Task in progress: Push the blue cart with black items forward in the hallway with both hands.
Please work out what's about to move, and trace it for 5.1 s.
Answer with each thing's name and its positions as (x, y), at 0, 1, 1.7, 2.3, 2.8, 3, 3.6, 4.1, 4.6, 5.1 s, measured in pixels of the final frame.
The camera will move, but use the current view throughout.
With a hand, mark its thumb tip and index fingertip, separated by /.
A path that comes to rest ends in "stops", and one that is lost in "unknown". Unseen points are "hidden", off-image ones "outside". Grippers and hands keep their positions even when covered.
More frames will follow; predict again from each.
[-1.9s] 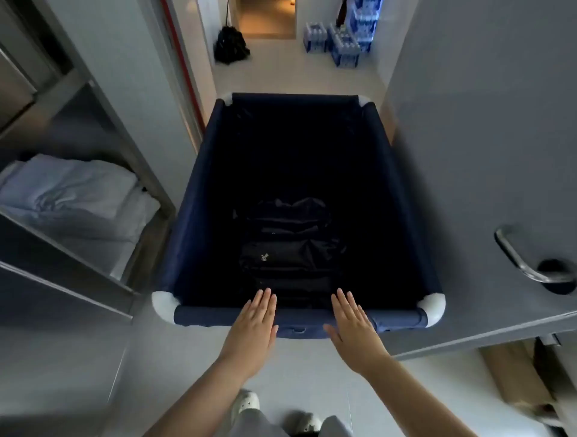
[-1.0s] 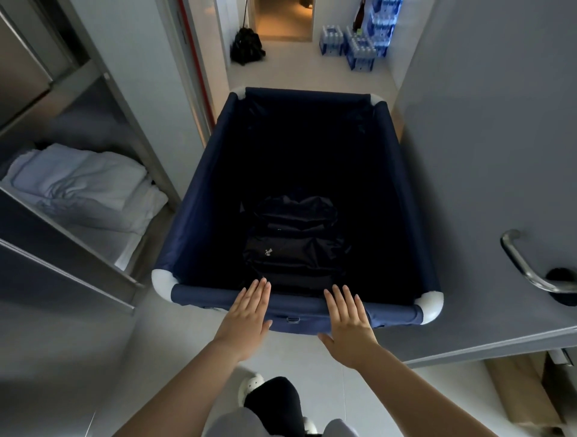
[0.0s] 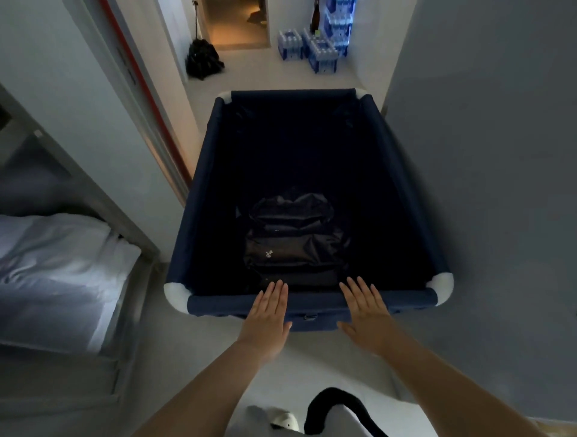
blue fabric laundry cart: (300, 204) (297, 129) (281, 89) (279, 62) (275, 47) (271, 44) (264, 28) stops
left hand: (290, 314)/(282, 281) (288, 207)/(282, 185) (284, 151)/(278, 132) (278, 115)/(274, 99) (275, 96)/(271, 81) (273, 90)/(270, 78) (263, 69)/(264, 61) (261, 72)/(264, 60) (270, 69)/(271, 57) (286, 69)/(285, 57)
right hand: (338, 326)/(343, 285) (323, 210)/(327, 185) (310, 153)/(316, 135) (304, 117)/(306, 102) (299, 94)/(299, 83) (297, 86)/(296, 75) (293, 68)/(289, 58) (302, 70)/(288, 59) (310, 64)/(294, 56) (318, 57)/(304, 51)

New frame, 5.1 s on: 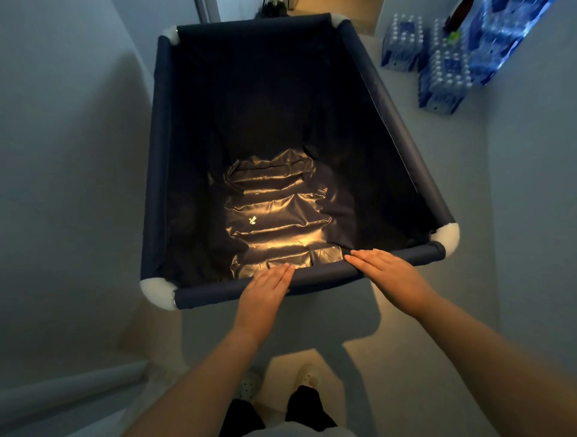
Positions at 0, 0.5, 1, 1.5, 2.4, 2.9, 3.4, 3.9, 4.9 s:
blue fabric laundry cart: (281, 160) (264, 180) (276, 192) (294, 205) (345, 235) (370, 237) (400, 211) (413, 163) (356, 145)
left hand: (280, 296)/(290, 267) (312, 313)/(315, 286) (316, 334)/(322, 306) (296, 357)/(313, 331) (231, 334)/(259, 322) (233, 294)/(266, 279) (271, 271)/(302, 255) (321, 259)/(346, 236) (359, 262)/(391, 240)
right hand: (381, 278)/(349, 254) (391, 277)/(364, 259) (397, 298)/(375, 280) (389, 343)/(373, 318) (321, 407)/(318, 364) (310, 377)/(311, 337) (344, 345)/(345, 306) (402, 308)/(398, 274) (457, 276)/(436, 252)

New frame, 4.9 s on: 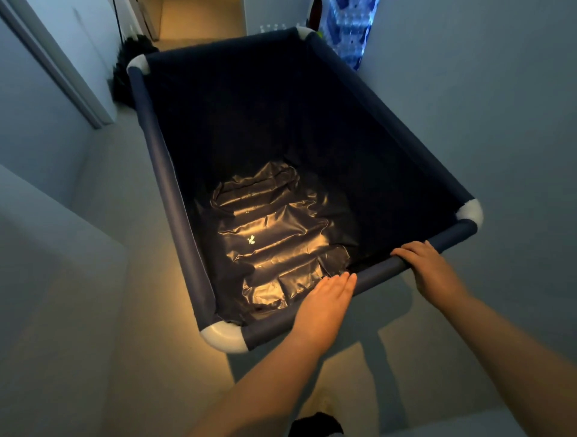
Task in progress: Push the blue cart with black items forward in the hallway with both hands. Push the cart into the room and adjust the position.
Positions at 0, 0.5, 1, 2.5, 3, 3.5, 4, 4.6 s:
blue fabric laundry cart: (281, 178) (301, 195) (318, 221) (263, 185) (278, 154) (290, 162) (305, 152) (313, 133)
left hand: (332, 299)/(353, 266) (351, 342)/(373, 301) (357, 371)/(378, 339) (126, 159)/(147, 133) (198, 165)/(224, 159) (205, 177)/(223, 179) (232, 146)/(247, 143) (256, 122)/(270, 119)
right hand: (419, 268)/(393, 253) (436, 301)/(414, 283) (449, 352)/(428, 322) (190, 187)/(208, 170) (205, 213)/(231, 210) (202, 255)/(226, 254) (212, 224)/(234, 221) (235, 182)/(256, 182)

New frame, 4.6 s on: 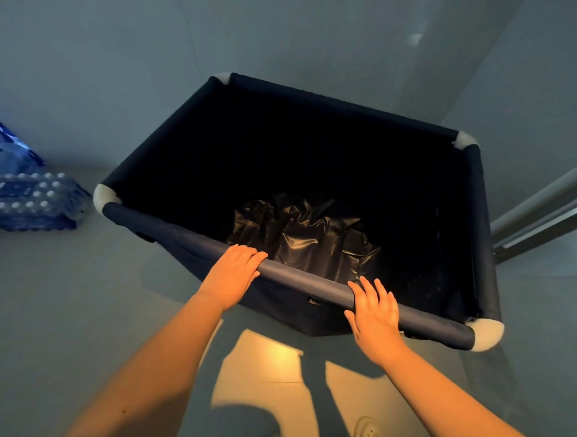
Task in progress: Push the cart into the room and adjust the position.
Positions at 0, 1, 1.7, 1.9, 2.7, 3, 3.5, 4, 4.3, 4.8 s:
blue fabric laundry cart: (323, 205) (301, 218) (348, 262) (371, 265) (432, 220) (430, 191) (412, 164) (381, 147) (357, 145) (319, 148)
left hand: (256, 273)/(261, 253) (277, 321)/(278, 296) (379, 376)/(384, 338) (399, 386)/(427, 347) (467, 309)/(462, 282) (426, 271)/(419, 253) (359, 221)/(361, 201) (320, 198)/(321, 180) (302, 199)/(303, 181) (298, 220)/(292, 207)
right hand: (348, 311)/(354, 284) (389, 331)/(379, 304) (478, 340)/(464, 315) (508, 335)/(493, 309) (542, 303)/(529, 278) (504, 283)/(497, 259) (439, 253)/(430, 225) (405, 240)/(383, 207) (393, 233)/(367, 204) (394, 234)/(363, 217)

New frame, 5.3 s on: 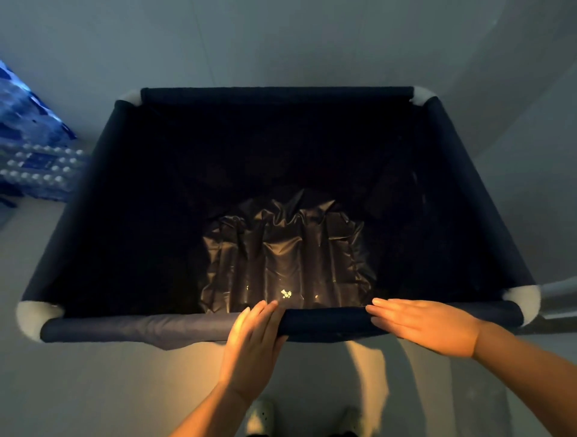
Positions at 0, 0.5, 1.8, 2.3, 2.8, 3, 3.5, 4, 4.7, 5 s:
blue fabric laundry cart: (279, 214) (353, 222) (435, 152) (387, 131) (345, 137) (339, 148) (388, 174) (442, 155) (434, 122) (413, 113)
left hand: (284, 327)/(280, 306) (368, 346)/(365, 316) (379, 232)/(382, 217) (328, 224)/(343, 199) (312, 236)/(322, 215) (327, 249)/(334, 230) (396, 285)/(404, 257) (435, 259)/(436, 236) (408, 202)/(399, 194) (391, 195)/(386, 189)
right hand: (401, 322)/(370, 309) (476, 328)/(451, 322) (489, 281)/(468, 248) (442, 261)/(423, 226) (424, 257)/(404, 235) (438, 263)/(417, 245) (511, 269)/(486, 255) (551, 259)/(524, 237) (502, 243)/(481, 214) (487, 225)/(466, 205)

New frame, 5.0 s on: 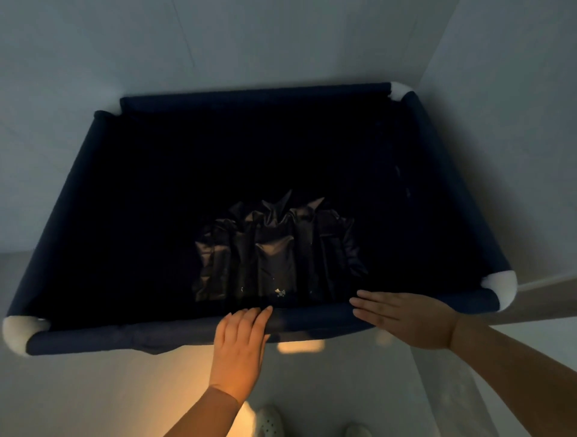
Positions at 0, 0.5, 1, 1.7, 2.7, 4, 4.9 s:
blue fabric laundry cart: (258, 214) (278, 204) (314, 194) (330, 197) (169, 247) (186, 179) (209, 156)
left hand: (263, 325)/(261, 306) (293, 314)/(289, 294) (324, 302)/(319, 284) (331, 311)/(326, 283) outside (81, 219)/(104, 203) (105, 181)/(122, 184)
right hand: (383, 318)/(354, 301) (401, 291)/(376, 281) (436, 287)/(408, 271) (425, 284)/(404, 266) (40, 319)/(25, 273) (64, 262)/(88, 242) (93, 260)/(102, 220)

